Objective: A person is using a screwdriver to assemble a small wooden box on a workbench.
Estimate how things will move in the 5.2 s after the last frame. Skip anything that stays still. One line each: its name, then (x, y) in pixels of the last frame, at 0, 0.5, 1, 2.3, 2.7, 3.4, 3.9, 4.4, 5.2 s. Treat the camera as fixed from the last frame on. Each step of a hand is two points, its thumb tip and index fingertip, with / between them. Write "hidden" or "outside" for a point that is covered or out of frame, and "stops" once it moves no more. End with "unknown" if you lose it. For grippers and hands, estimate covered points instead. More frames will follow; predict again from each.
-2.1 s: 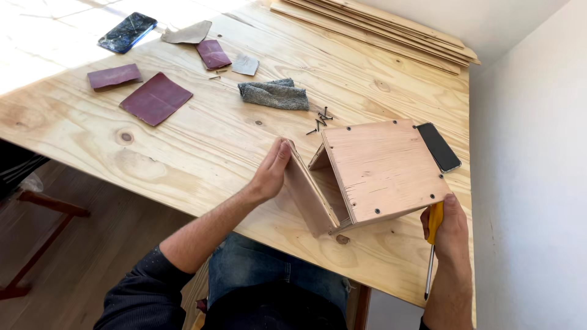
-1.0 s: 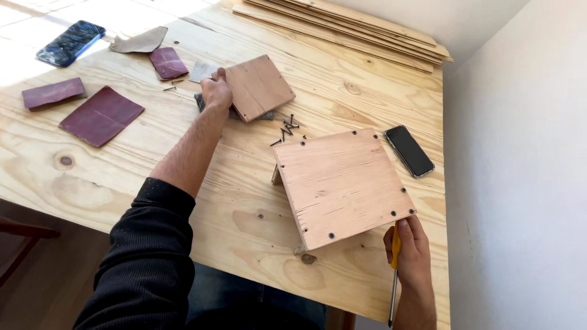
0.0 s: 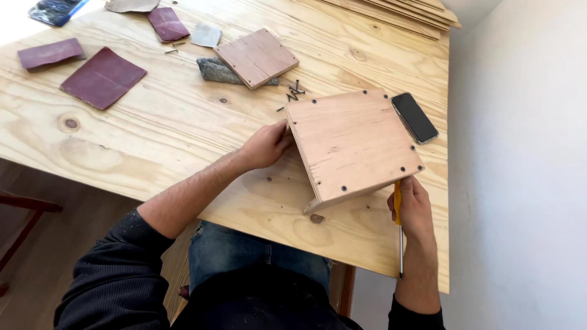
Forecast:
open plywood box: (352, 149) (356, 154) (365, 140) (359, 161) (361, 159) (347, 155) (343, 158) (333, 143) (362, 188)
yellow-handled screwdriver: (399, 223) (409, 231) (413, 224) (411, 249) (406, 240) (399, 238) (399, 235) (418, 231) (430, 234)
left hand: (298, 136)/(291, 133) (293, 127)/(282, 131) (309, 120)/(293, 130) (307, 143)/(292, 158) (314, 168)/(308, 136) (381, 234)/(371, 202) (375, 222)/(371, 206) (353, 196)/(331, 202) (322, 160)/(334, 151)
right hand: (410, 173)/(392, 182) (420, 174)/(399, 188) (435, 170)/(402, 182) (415, 190)/(419, 216) (411, 184)/(416, 210) (406, 179)/(408, 202) (413, 175)/(395, 189) (435, 180)/(422, 181) (439, 183)/(426, 179)

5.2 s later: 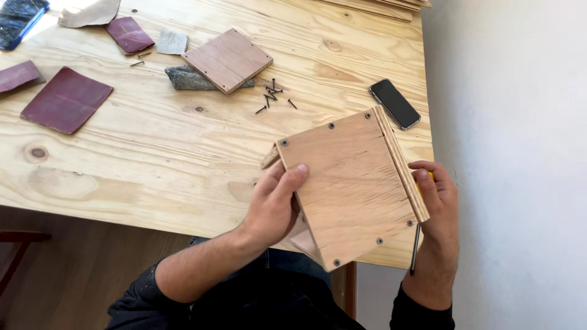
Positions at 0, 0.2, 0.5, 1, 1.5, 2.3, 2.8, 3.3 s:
open plywood box: (347, 186) (355, 187) (348, 179) (346, 180) (348, 179) (351, 180) (353, 181) (357, 180)
yellow-handled screwdriver: (420, 222) (423, 220) (434, 211) (515, 151) (448, 65) (410, 56) (415, 55) (415, 58)
left hand: (303, 163)/(315, 153) (311, 167)/(323, 157) (305, 160)/(319, 153) (282, 161)/(311, 156) (286, 176)/(279, 155) (294, 168)/(281, 142) (292, 160)/(294, 143) (361, 94)/(360, 46)
right hand: (423, 171)/(411, 167) (428, 171)/(415, 166) (445, 164)/(433, 158) outside/(544, 108) (554, 6)/(506, 31) outside/(448, 10) (462, 4)/outside (452, 5)/outside

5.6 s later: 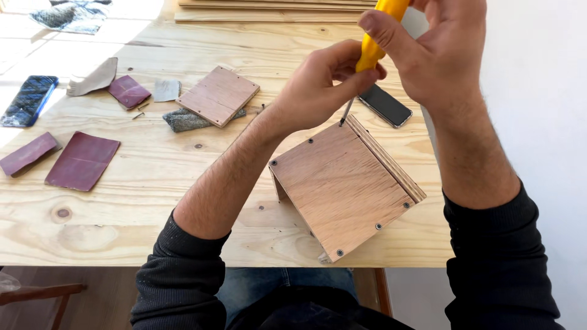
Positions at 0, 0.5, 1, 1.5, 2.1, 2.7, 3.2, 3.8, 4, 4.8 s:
yellow-handled screwdriver: (370, 57) (366, 53) (377, 45) (405, 35) (470, 83) (460, 93) (467, 98) (467, 105) (466, 106) (456, 104)
dark metal screw: (340, 124) (339, 123) (335, 121) hidden hidden hidden hidden hidden hidden (281, 124)
left hand: (374, 74)/(384, 61) (380, 78)/(360, 63) (366, 104)/(367, 90) (351, 123)/(339, 117) (346, 126)/(342, 121) (362, 124)/(339, 114) (339, 115)/(341, 119) (362, 117)/(332, 115) (362, 125)/(341, 112) (288, 115)/(273, 118)
right hand: (363, 8)/(392, 1) outside outside outside (528, 29)/outside (514, 40)/(504, 19) (526, 47)/(513, 24) (531, 47)/(503, 38) (530, 50)/(509, 36) (514, 49)/(500, 29)

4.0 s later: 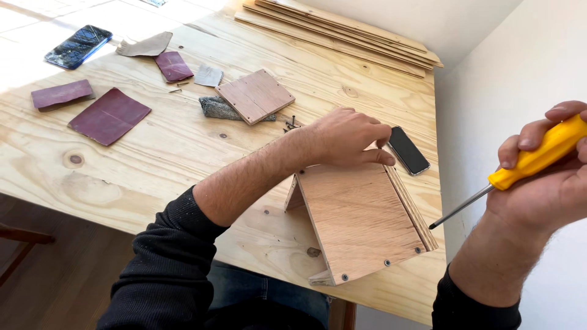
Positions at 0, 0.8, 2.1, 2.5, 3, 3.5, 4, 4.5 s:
yellow-handled screwdriver: (508, 175) (499, 171) (383, 106) (389, 107) (388, 114) (394, 111) (388, 125) (379, 119)
left hand: (396, 163)/(375, 146) (319, 134)/(304, 132) (347, 161)/(351, 157) (349, 162)/(348, 156) (348, 161)/(350, 158) (354, 148)/(371, 151) (363, 152)/(369, 155) (356, 152)/(361, 154)
right hand: (585, 142)/(567, 124) (571, 136)/(561, 115) (409, 73)/(426, 47) (415, 63)/(436, 54) (399, 64)/(436, 58) (424, 49)/(418, 49) (442, 78)/(431, 90) (433, 60)/(415, 71)

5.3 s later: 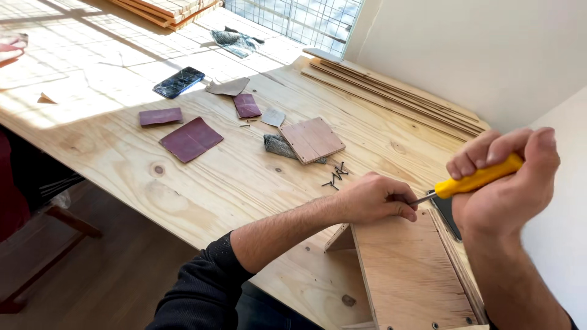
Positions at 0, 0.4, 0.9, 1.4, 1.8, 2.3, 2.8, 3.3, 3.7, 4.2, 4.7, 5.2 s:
yellow-handled screwdriver: (451, 187) (448, 184) (452, 180) (461, 171) (462, 182) (455, 174) (447, 163) (446, 163) (446, 171) (454, 172) (453, 165) (458, 163)
dark metal screw: hidden hidden hidden (410, 212) (416, 215) (408, 213) (402, 211) (396, 212) (399, 212) (403, 212) (407, 213) (410, 213)
left hand: (414, 216)/(412, 211) (409, 211)/(420, 213) (411, 211)/(418, 211) (454, 186)/(458, 188) (469, 207)/(458, 185) (471, 195)/(455, 177) (456, 179)/(457, 178) (451, 169)/(471, 167) (466, 178)/(460, 167) (467, 188)/(469, 174) (464, 180)/(465, 180) (462, 174)/(466, 182)
right hand: (548, 132)/(497, 164) (467, 135)/(491, 145) (460, 162)/(491, 118) (478, 168)/(478, 110) (480, 150)/(473, 129) (458, 137)/(499, 144) (450, 143)/(493, 123) (457, 144)/(466, 126) (469, 123)/(496, 140) (481, 133)/(488, 137) (466, 145)/(469, 121) (468, 136)/(469, 134)

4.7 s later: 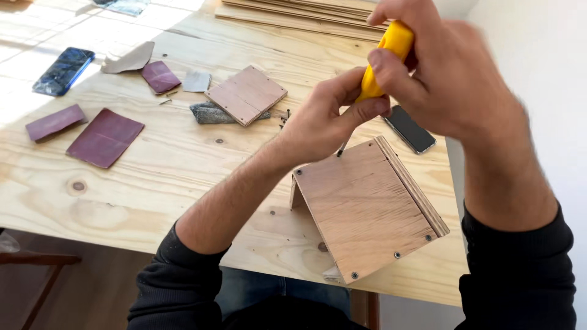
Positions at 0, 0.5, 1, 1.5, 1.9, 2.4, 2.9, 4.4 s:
left hand: (384, 101)/(388, 99) (380, 95)/(389, 102) (371, 94)/(386, 88) (368, 94)/(391, 69) (386, 112)/(367, 83) (375, 100)/(373, 77) (377, 100)/(395, 88) (393, 121)/(385, 85)
right hand: (381, 55)/(378, 22) (381, 43)/(383, 40) (362, 52)/(368, 35) (365, 53)/(372, 28) (364, 38)/(392, 29) (361, 50)/(400, 4) (409, 56)/(421, 26) (387, 50)/outside

